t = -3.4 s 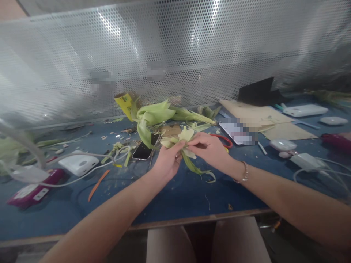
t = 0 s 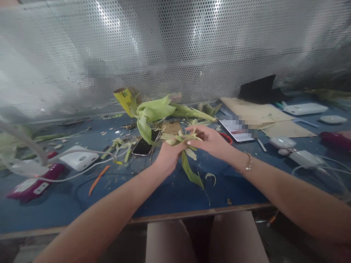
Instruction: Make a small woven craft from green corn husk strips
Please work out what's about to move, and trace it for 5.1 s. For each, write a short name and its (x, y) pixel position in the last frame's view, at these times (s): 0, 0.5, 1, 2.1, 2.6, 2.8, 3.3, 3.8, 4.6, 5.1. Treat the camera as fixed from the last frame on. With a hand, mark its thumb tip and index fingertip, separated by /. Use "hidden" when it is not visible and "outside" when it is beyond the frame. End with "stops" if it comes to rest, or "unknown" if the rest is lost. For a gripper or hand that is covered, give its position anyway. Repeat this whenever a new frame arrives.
woven corn husk bundle with long leaf tail: (184, 144) (185, 146) (183, 147) (183, 144) (185, 139) (185, 139) (189, 141) (191, 142) (186, 141) (191, 140)
left hand: (192, 140)/(189, 137) (189, 135)/(189, 139) (179, 135)/(180, 141) (190, 139)/(190, 140) (193, 146)/(191, 142) (192, 146)/(191, 140) (192, 143)/(184, 155) (195, 144)/(191, 153) (178, 133)/(180, 142) (180, 133)/(184, 140)
right hand: (188, 141)/(186, 133) (190, 137)/(191, 138) (186, 141)/(191, 143) (192, 140)/(192, 139) (193, 134)/(195, 137) (192, 135)/(195, 137) (194, 133)/(195, 134) (194, 131)/(196, 133) (194, 134)/(194, 135) (199, 127)/(198, 131)

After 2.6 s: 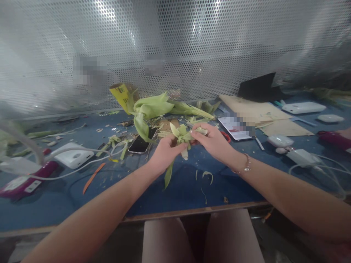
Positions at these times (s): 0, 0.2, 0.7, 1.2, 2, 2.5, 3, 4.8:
woven corn husk bundle with long leaf tail: (182, 137) (182, 137) (186, 139) (188, 140) (183, 139) (188, 138) (184, 144) (194, 183)
left hand: (190, 144)/(188, 140) (189, 144)/(188, 138) (189, 141)/(181, 153) (192, 142)/(188, 151) (175, 131)/(177, 139) (177, 130)/(181, 137) (178, 136)/(179, 138) (193, 172)/(207, 173)
right hand: (190, 132)/(192, 135) (190, 132)/(192, 135) (191, 130)/(193, 132) (191, 129)/(193, 131) (191, 131)/(192, 133) (196, 125)/(195, 129) (192, 139)/(187, 143) (206, 182)/(201, 186)

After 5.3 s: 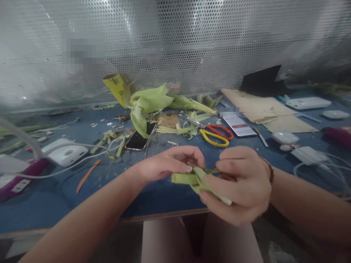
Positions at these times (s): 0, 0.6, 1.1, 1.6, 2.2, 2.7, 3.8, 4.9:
woven corn husk bundle with long leaf tail: (199, 181) (189, 139) (187, 136) (187, 134) (182, 138) (187, 135) (187, 137) (184, 156)
rolled pale green corn husk piece: hidden hidden hidden hidden hidden hidden (181, 164) (185, 140)
left hand: (195, 170)/(202, 169) (196, 144)/(193, 144) (194, 141)/(192, 138) (188, 139)/(183, 132) (191, 133)/(182, 132) (187, 129)/(181, 132) (178, 129)/(172, 132) (184, 130)/(185, 143)

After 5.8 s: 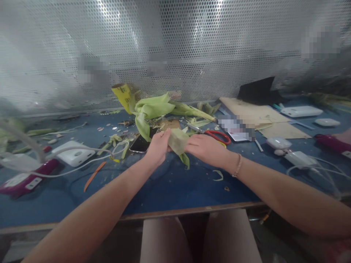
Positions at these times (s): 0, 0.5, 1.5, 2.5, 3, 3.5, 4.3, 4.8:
rolled pale green corn husk piece: (178, 141) (180, 134) (185, 134) (184, 132) (184, 134) (185, 138) stops
left hand: (174, 128)/(177, 136) (181, 136)/(184, 137) (185, 137)/(182, 138) (184, 136)/(180, 138) (183, 135)/(176, 138) (181, 135)/(174, 138) (184, 139)/(177, 140) (185, 141)/(178, 138)
right hand: (187, 150)/(185, 153) (189, 146)/(182, 144) (187, 138)/(189, 139) (187, 141)/(184, 140) (187, 138)/(187, 137) (185, 144)/(184, 138) (187, 143)/(184, 145) (185, 143)/(186, 145)

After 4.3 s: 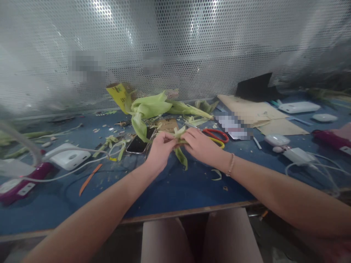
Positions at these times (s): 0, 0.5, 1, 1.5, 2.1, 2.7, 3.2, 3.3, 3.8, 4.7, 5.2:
left hand: (181, 139)/(174, 140) (182, 141)/(175, 138) (183, 146)/(182, 146) (178, 147)/(178, 151) (181, 144)/(181, 147) (179, 146)/(179, 143) (176, 145)/(177, 144) (176, 144)/(177, 143) (178, 144)/(179, 143) (179, 141)/(181, 143) (184, 145)/(179, 151)
right hand: (184, 143)/(182, 145) (183, 143)/(184, 145) (185, 142)/(183, 143) (184, 147)/(183, 149) (186, 146)/(183, 145) (186, 145)/(188, 144) (186, 143)/(183, 140) (186, 143)/(184, 140) (184, 145)/(184, 142) (186, 142)/(182, 139) (184, 141)/(182, 135)

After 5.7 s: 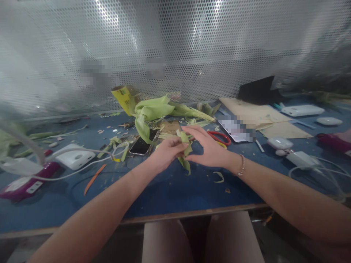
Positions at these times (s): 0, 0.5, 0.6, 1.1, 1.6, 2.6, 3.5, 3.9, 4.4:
rolled pale green corn husk piece: (185, 143) (187, 144) (187, 144) (185, 147) (184, 145) (186, 142) (185, 144) (193, 160) (193, 152)
left hand: (192, 144)/(188, 145) (194, 146)/(192, 146) (194, 146)/(193, 146) (186, 142)/(185, 150) (183, 140)/(186, 145) (182, 142)/(179, 146) (180, 140)/(176, 140) (186, 146)/(189, 145) (185, 145)/(186, 145)
right hand: (185, 157)/(180, 129) (184, 160)/(179, 131) (184, 159)/(180, 130) (184, 157)/(179, 137) (185, 156)/(181, 135) (191, 147)/(187, 137) (188, 143)/(188, 140) (188, 149)/(185, 149) (189, 144)/(188, 143)

